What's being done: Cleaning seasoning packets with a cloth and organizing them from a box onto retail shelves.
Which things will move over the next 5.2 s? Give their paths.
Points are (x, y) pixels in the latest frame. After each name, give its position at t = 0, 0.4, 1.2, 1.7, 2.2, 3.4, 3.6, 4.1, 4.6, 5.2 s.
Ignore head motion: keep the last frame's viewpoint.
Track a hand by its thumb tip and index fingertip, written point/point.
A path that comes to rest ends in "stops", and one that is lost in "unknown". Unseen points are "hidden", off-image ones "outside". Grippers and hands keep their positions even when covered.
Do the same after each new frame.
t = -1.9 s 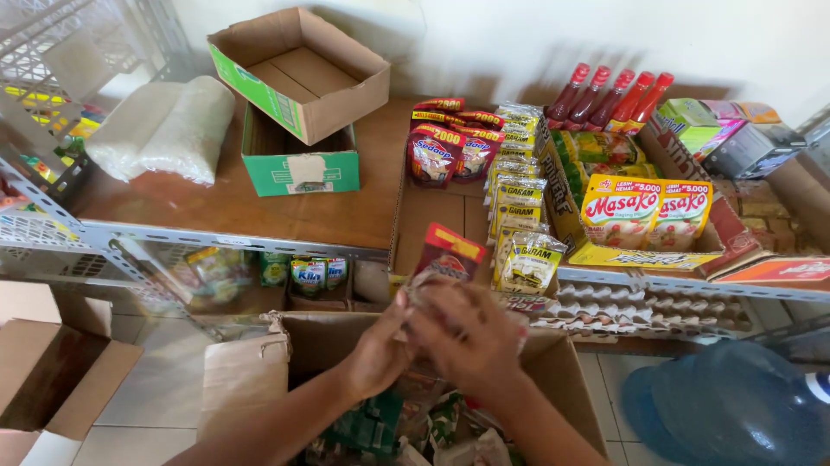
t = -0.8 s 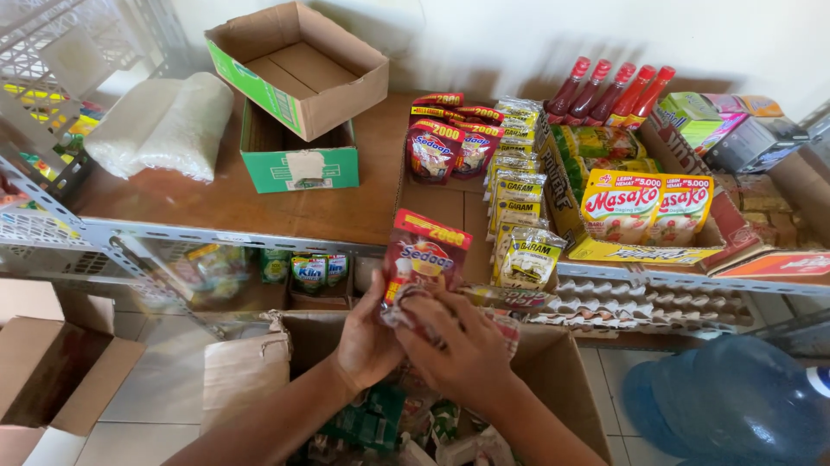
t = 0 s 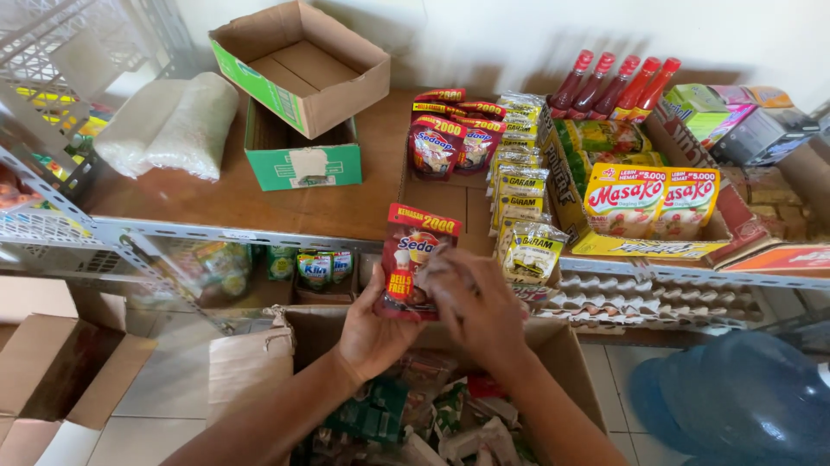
red and white checkered cloth: (444, 278) (487, 342) (531, 268) (450, 287) (411, 310) (474, 270) (404, 308) (415, 313) (470, 340) (416, 317)
dark red Sedaap pouch: (416, 263) (445, 284) (458, 298) (442, 281) (405, 260) (435, 309) (413, 270) (402, 265) (409, 272) (409, 277)
left hand: (374, 267)/(418, 262) (453, 333)/(457, 280) (442, 305)/(453, 294) (404, 283)/(435, 279) (372, 274)/(409, 273) (407, 300)/(435, 294) (378, 286)/(411, 290) (368, 275)/(406, 274) (366, 271)/(402, 257) (375, 286)/(421, 277)
right hand: (437, 293)/(433, 279) (479, 281)/(478, 264) (510, 259)/(524, 235) (441, 300)/(438, 285) (407, 332)/(395, 316) (460, 288)/(460, 272) (407, 328)/(401, 313) (414, 328)/(410, 310) (456, 282)/(452, 266) (402, 339)/(407, 317)

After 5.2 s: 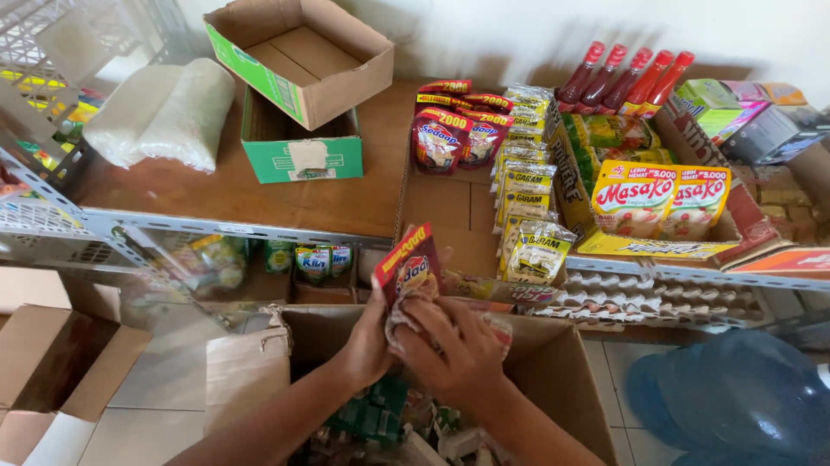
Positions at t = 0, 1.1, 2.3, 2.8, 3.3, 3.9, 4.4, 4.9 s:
red and white checkered cloth: (418, 317) (410, 305) (465, 275) (449, 293) (457, 298) (439, 301) (486, 339) (469, 312)
dark red Sedaap pouch: (410, 274) (407, 295) (421, 307) (405, 295) (414, 270) (413, 292) (417, 307) (401, 283)
left hand: (375, 283)/(421, 274) (371, 268)/(429, 277) (385, 279)/(434, 256) (368, 277)/(421, 274) (377, 275)/(400, 232) (386, 279)/(422, 243) (371, 281)/(423, 249) (361, 272)/(396, 245)
right hand: (402, 340)/(408, 317) (409, 328)/(402, 309) (448, 295)/(450, 276) (444, 296)/(438, 280) (445, 311)/(450, 291) (429, 317)/(436, 293) (458, 299)/(458, 267) (444, 321)/(451, 308)

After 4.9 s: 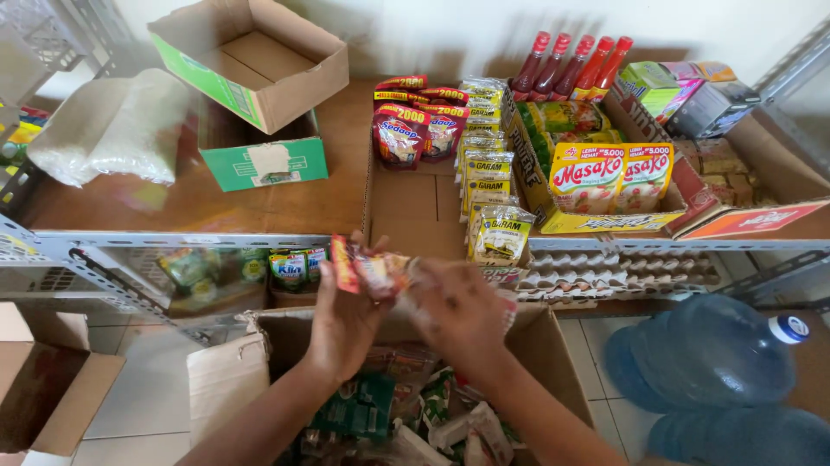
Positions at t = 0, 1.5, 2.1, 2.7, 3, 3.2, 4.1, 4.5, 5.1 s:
red and white checkered cloth: (434, 291) (563, 256) (542, 245) (537, 250) (533, 249) (535, 249) (529, 250) (536, 256) (520, 285)
dark red Sedaap pouch: (367, 271) (447, 159) (443, 145) (453, 151) stops
left hand: (325, 262)/(359, 234) (445, 143)/(456, 137) (442, 123)/(443, 113) (458, 143)/(460, 120) (453, 140)/(456, 115) (450, 128)/(451, 115) (456, 144)/(457, 132) (464, 116)/(456, 94) (419, 410)/(430, 405)
right hand: (411, 303)/(417, 289) (549, 242)/(559, 215) (529, 239)/(539, 213) (523, 241)/(532, 218) (518, 242)/(527, 218) (520, 242)/(529, 218) (517, 245)/(526, 224) (521, 244)/(529, 223) (500, 271)/(512, 256)

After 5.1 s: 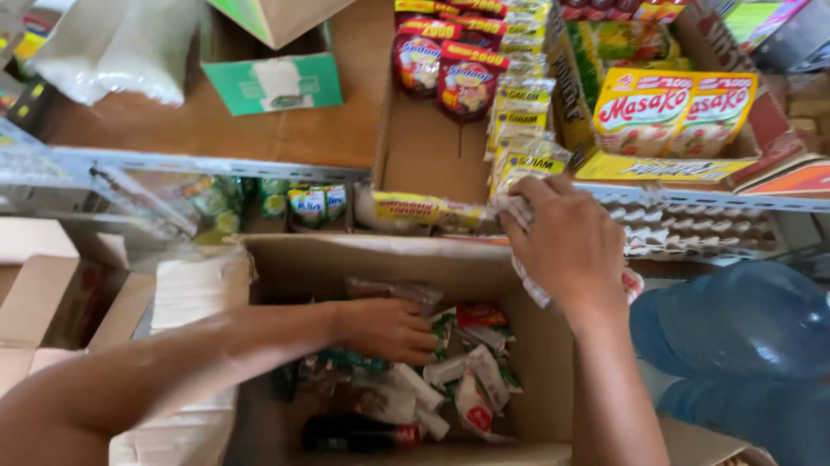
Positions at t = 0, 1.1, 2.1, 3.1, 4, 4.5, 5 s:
red and white checkered cloth: (521, 233) (533, 205) (437, 209) (380, 255) (476, 286) (399, 234) (404, 210)
green Bango pouch: (348, 359) (414, 224) (409, 224) (381, 196) (433, 236) (423, 204) (402, 217)
left hand: (409, 353)/(420, 350) (382, 208)/(372, 192) (361, 204)/(412, 181) (325, 208)/(365, 166) (372, 230)/(402, 187) (378, 230)/(402, 209) (365, 214)/(410, 208)
right hand: (500, 216)/(515, 201) (517, 180)/(535, 146) (422, 224)/(408, 205) (381, 260)/(385, 231) (475, 204)/(474, 178) (403, 266)/(396, 222) (399, 246)/(400, 224)

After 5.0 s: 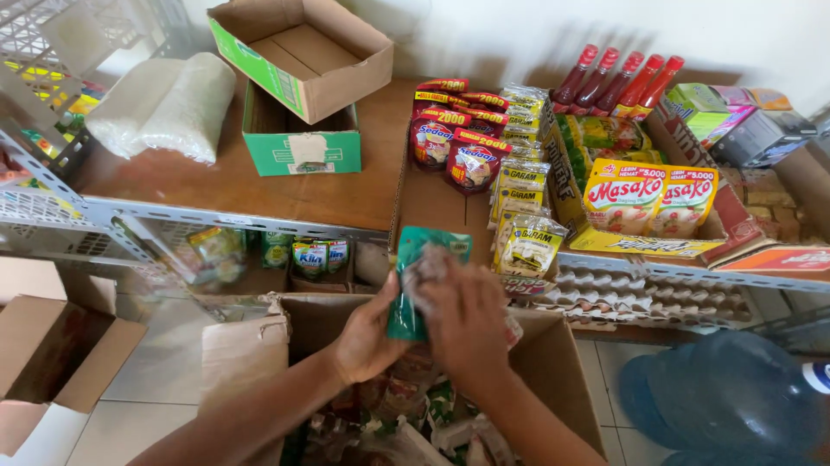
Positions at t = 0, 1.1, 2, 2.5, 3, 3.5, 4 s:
red and white checkered cloth: (432, 274) (403, 303) (447, 261) (467, 250) (452, 261) (460, 267) (452, 267)
green Bango pouch: (421, 278) (423, 262) (412, 286) (425, 298) (412, 293) (406, 298) (413, 302)
left hand: (391, 275)/(430, 270) (385, 273)/(425, 282) (373, 272)/(420, 271) (379, 283)/(427, 284) (376, 274)/(415, 274) (372, 279)/(407, 279) (374, 281)/(409, 279)
right hand: (426, 307)/(429, 287) (411, 319)/(394, 302) (440, 292)/(425, 265) (456, 283)/(445, 257) (443, 301)/(431, 270) (448, 299)/(439, 271) (450, 298)/(443, 273)

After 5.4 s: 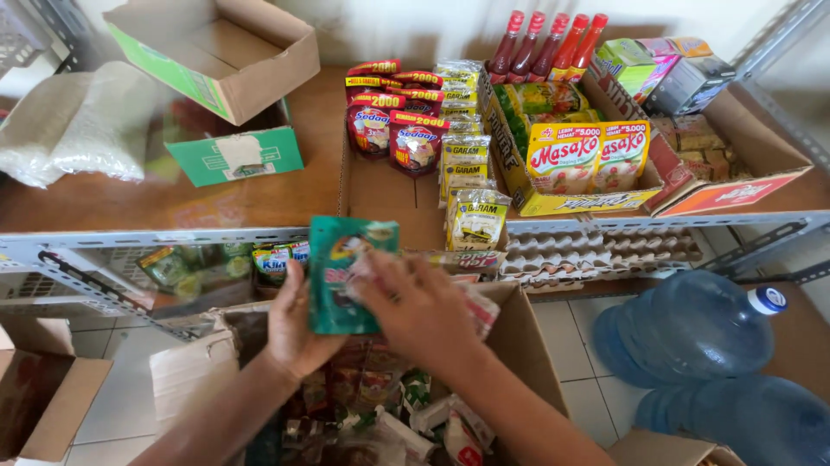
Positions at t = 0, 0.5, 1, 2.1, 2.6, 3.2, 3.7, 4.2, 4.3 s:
red and white checkered cloth: (373, 274) (433, 309) (438, 303) (503, 321) (493, 325) (505, 317) (476, 237) (384, 239) (397, 230)
green Bango pouch: (346, 276) (367, 136) (375, 150) (366, 145) stops
dark red Sedaap pouch: hidden (307, 377) (307, 377) (307, 377) (321, 391) (339, 408) (371, 273) (368, 302) (372, 299)
left hand: (288, 258)/(354, 250) (343, 121)/(354, 114) (373, 136)/(370, 123) (389, 239)/(387, 218) (340, 418)/(347, 408) (341, 414)/(352, 394) (346, 244)/(358, 232) (336, 263)/(362, 255) (341, 264)/(369, 255)
right hand: (381, 305)/(362, 284) (380, 342)/(363, 327) (388, 337)/(372, 323) (430, 333)/(417, 324) (418, 333)/(408, 330) (427, 329)/(415, 321) (480, 222)/(470, 190) (381, 266)/(374, 246) (388, 259)/(376, 235)

